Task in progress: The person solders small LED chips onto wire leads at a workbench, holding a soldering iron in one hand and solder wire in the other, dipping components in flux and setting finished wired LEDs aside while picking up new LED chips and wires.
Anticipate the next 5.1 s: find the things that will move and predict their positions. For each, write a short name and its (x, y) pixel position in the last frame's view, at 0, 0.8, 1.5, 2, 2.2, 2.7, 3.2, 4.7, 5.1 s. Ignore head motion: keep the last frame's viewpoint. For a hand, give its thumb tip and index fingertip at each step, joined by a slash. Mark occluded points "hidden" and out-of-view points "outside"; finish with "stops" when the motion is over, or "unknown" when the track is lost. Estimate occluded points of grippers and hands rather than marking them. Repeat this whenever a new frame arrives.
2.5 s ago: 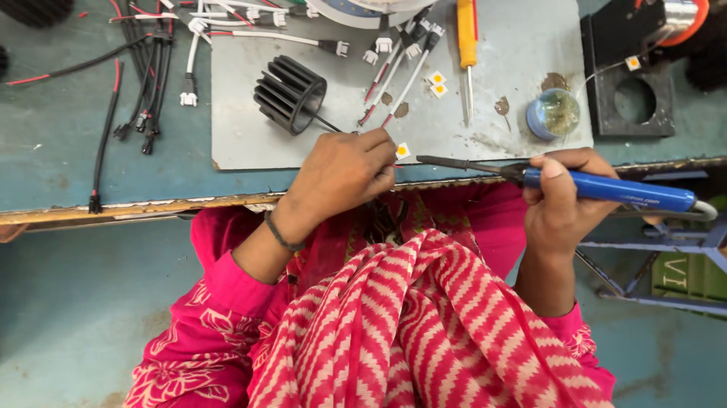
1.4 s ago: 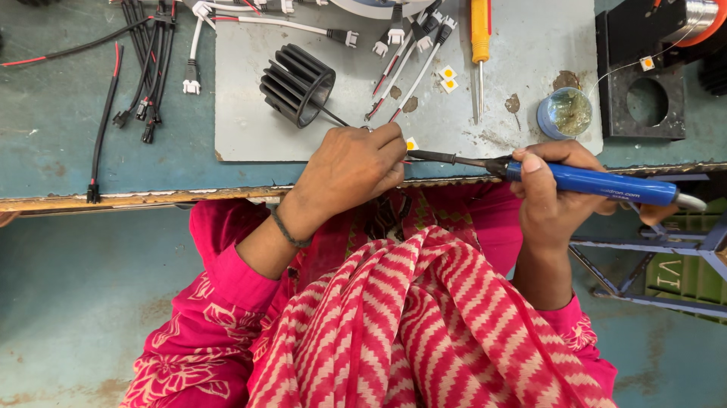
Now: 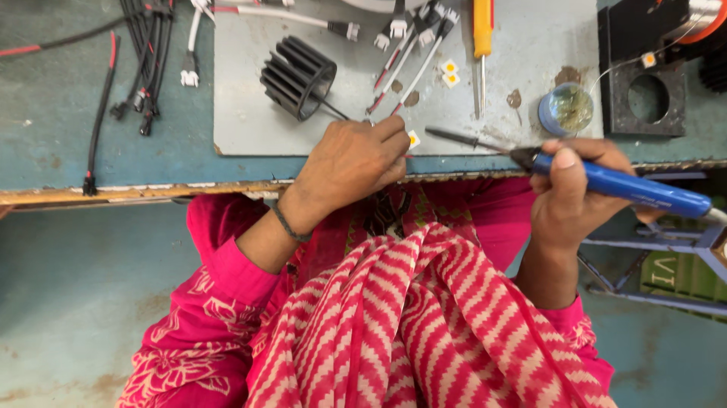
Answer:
blue soldering iron: (568, 170) (457, 112) (445, 88) (460, 86) (460, 90) (460, 90) (460, 90) (542, 166) (536, 173)
black finned heat sink with wire lead: (299, 77) (299, 74) (301, 70) (301, 71) (300, 75) (302, 73) (299, 48) (308, 49) (308, 49)
left hand: (400, 159)/(391, 148) (397, 142)/(396, 127) (388, 126)/(395, 117) (392, 143)/(397, 134) (392, 150)/(395, 141) (386, 151)/(386, 142) stops
right hand: (570, 151)/(562, 151) (434, 135)/(444, 120) (405, 136)/(431, 101) (412, 140)/(441, 104) (412, 140)/(443, 102) (413, 140)/(444, 103) (409, 140)/(446, 105) (537, 150)/(533, 153) (522, 155)/(517, 163)

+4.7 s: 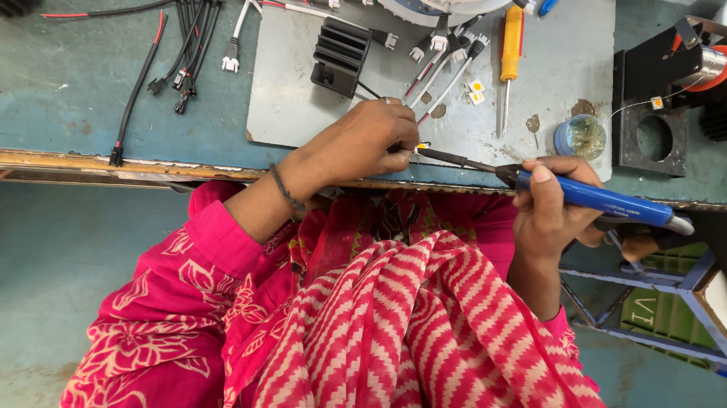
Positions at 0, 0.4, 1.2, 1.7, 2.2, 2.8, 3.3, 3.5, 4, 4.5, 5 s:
blue soldering iron: (548, 185) (543, 191) (681, 232) (664, 219) (658, 213) (565, 179) (547, 182) (548, 186) (545, 188) (559, 195) (544, 190)
right hand: (544, 169)/(540, 172) (531, 173)/(525, 180) (687, 215)/(676, 219) (663, 199)/(654, 206) (665, 199)/(652, 201) (586, 168)/(568, 175) (552, 170)/(547, 172) (553, 174)/(548, 176) (546, 174)/(546, 174) (561, 181)/(562, 181) (545, 176)/(540, 179)

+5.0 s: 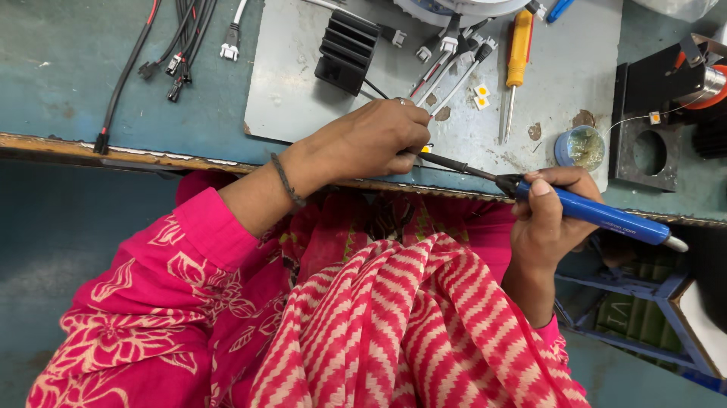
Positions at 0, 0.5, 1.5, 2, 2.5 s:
blue soldering iron: (542, 196) (563, 203) (661, 287) (659, 321) (654, 283)
black finned heat sink with wire lead: (346, 52) (346, 52) (460, 67) hidden hidden
left hand: (407, 156)/(403, 148) (409, 158)/(402, 150) outside unknown
right hand: (544, 183)/(538, 185) (567, 191)/(562, 193) (677, 316)/(675, 286) (668, 348)/(670, 325) (665, 317)/(668, 290)

